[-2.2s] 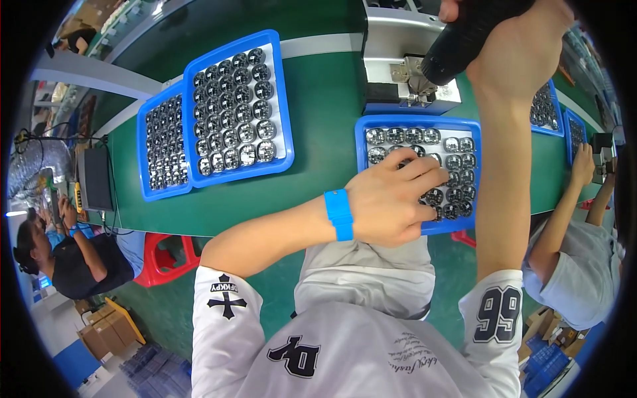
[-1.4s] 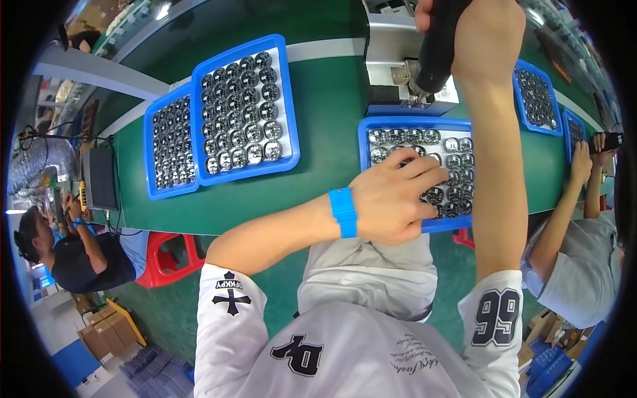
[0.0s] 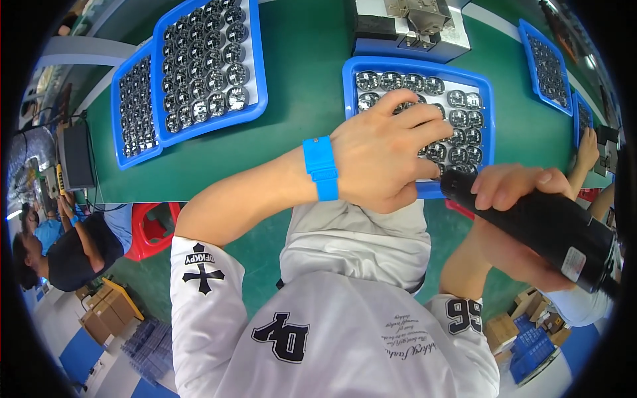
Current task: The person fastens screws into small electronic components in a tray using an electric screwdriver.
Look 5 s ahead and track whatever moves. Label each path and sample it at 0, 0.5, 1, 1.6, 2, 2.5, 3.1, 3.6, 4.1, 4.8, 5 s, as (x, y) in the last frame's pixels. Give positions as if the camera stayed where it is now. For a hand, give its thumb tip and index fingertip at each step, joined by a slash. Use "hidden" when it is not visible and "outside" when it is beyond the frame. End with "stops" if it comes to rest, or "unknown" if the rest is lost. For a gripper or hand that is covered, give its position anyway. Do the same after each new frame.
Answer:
black electric screwdriver: (535, 224) (545, 224) hidden outside outside (563, 212) (537, 219) (527, 228) (523, 228) (560, 236) (545, 206)
left hand: (403, 182)/(429, 175) (406, 180)/(431, 171) (412, 182)/(432, 176) (410, 183)/(428, 175) (410, 183)/(430, 175) (405, 181)/(429, 172) (405, 181)/(431, 174) (403, 180)/(426, 173) (403, 181)/(424, 173) (396, 178)/(424, 173) (390, 174)/(420, 167)
right hand: (563, 309)/(548, 160) (578, 310)/(580, 184) unknown

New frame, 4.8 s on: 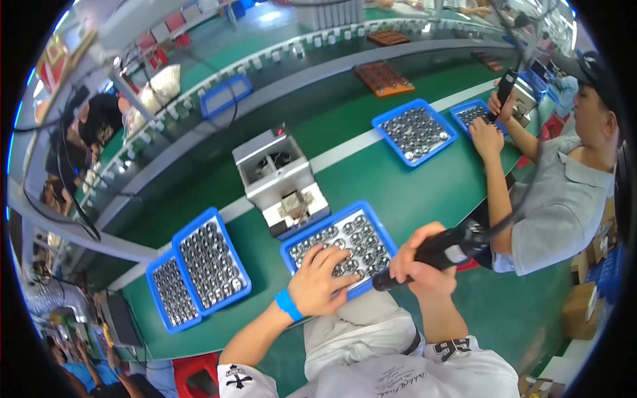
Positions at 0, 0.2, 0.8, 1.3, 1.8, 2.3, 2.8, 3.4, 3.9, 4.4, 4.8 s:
black electric screwdriver: (438, 253) (429, 242) (410, 218) (416, 228) (395, 222) (412, 226) (409, 225) (411, 226) (413, 220) (418, 219) (423, 223)
blue tray of round components: (340, 253) (340, 253) (340, 253) (340, 257) (332, 268) (324, 264) stops
left hand: (342, 290)/(357, 278) (338, 290)/(354, 276) (341, 296)/(357, 279) (304, 284)/(290, 260) (292, 289)/(268, 269) (323, 271)/(317, 247) (345, 241)/(339, 237) (353, 266)/(350, 264) (357, 279)/(354, 275) (363, 289)/(360, 279) (373, 281)/(372, 273)
right hand: (411, 267)/(416, 238) (400, 260)/(405, 235) (392, 239)/(385, 215) (400, 241)/(395, 216) (383, 234)/(378, 205) (397, 240)/(393, 211) (392, 236)/(393, 208) (397, 238)/(394, 209) (399, 229)/(395, 202) (403, 226)/(401, 200) (410, 229)/(406, 202)

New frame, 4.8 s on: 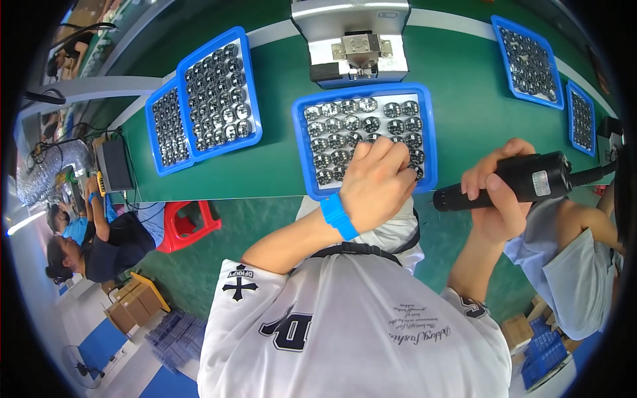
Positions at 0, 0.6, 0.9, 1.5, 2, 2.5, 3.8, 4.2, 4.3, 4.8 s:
black electric screwdriver: (509, 182) (508, 186) (506, 188) (502, 167) (532, 119) outside (473, 82) (466, 80) (468, 80) (461, 26)
left hand: (408, 188)/(411, 180) (399, 199)/(403, 180) (396, 191)/(398, 184) (382, 153)/(388, 122) (391, 149)/(395, 124) (389, 149)/(392, 130) (390, 148)/(390, 130) (390, 149)/(390, 131) (390, 149)/(390, 131) (389, 147)/(394, 120)
right hand: (493, 178)/(504, 141) (493, 183)/(503, 148) (491, 186)/(501, 148) (532, 184)/(501, 118) (618, 187)/(525, 29) outside (543, 155)/(448, 38) (539, 150)/(439, 42) (542, 151)/(440, 44) (591, 138)/outside

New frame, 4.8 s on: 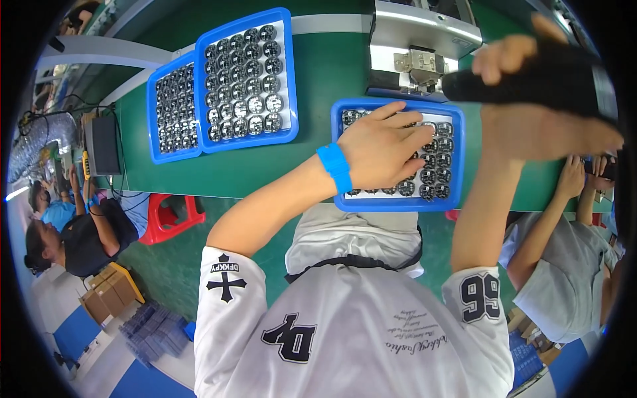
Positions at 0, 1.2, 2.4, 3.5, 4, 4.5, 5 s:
black electric screwdriver: (532, 82) (517, 136) (534, 45) (525, 148) (518, 150) (512, 140) (518, 44)
left hand: (421, 163)/(430, 139) (420, 161)/(426, 120) (415, 154)/(435, 133) (422, 172)/(430, 150) stops
right hand: (601, 190)/(540, 46) (564, 207)/(507, 89) unknown

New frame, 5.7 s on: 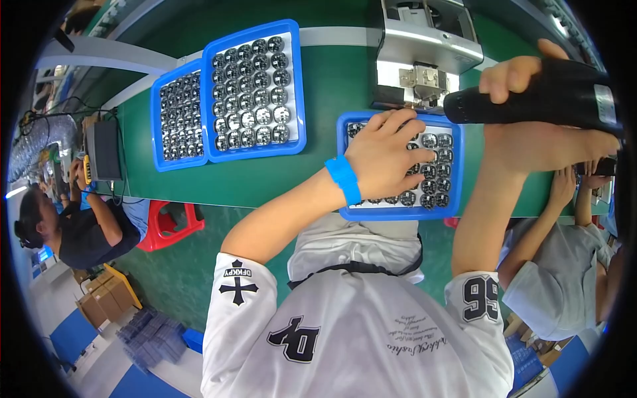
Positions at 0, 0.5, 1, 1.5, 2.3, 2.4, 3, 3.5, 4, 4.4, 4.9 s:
black electric screwdriver: (538, 98) (568, 66) (511, 48) (535, 152) (499, 182) (500, 185) (538, 175) (506, 59) (519, 197) (510, 189) (502, 183)

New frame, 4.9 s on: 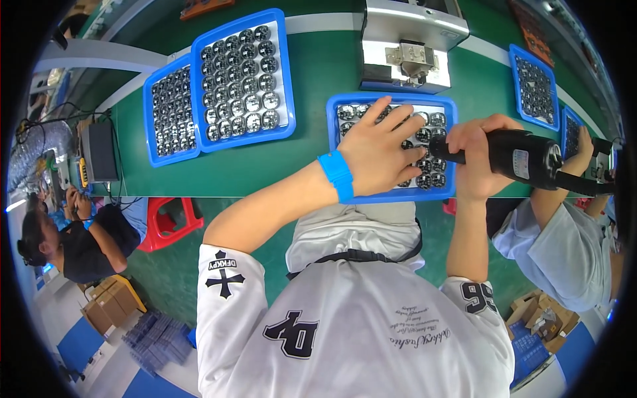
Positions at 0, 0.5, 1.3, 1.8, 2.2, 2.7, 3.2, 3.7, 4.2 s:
black electric screwdriver: (500, 155) (526, 55) (471, 13) (530, 164) (507, 160) (498, 170) (492, 174) (535, 80) (491, 23)
right hand: (470, 126)/(486, 119) (509, 27)/(510, 8) outside (515, 137)/(535, 113) (485, 140)/(505, 119) (470, 145)/(492, 128) (455, 149)/(478, 140) (530, 60)/(534, 16) (499, 22)/(496, 3)

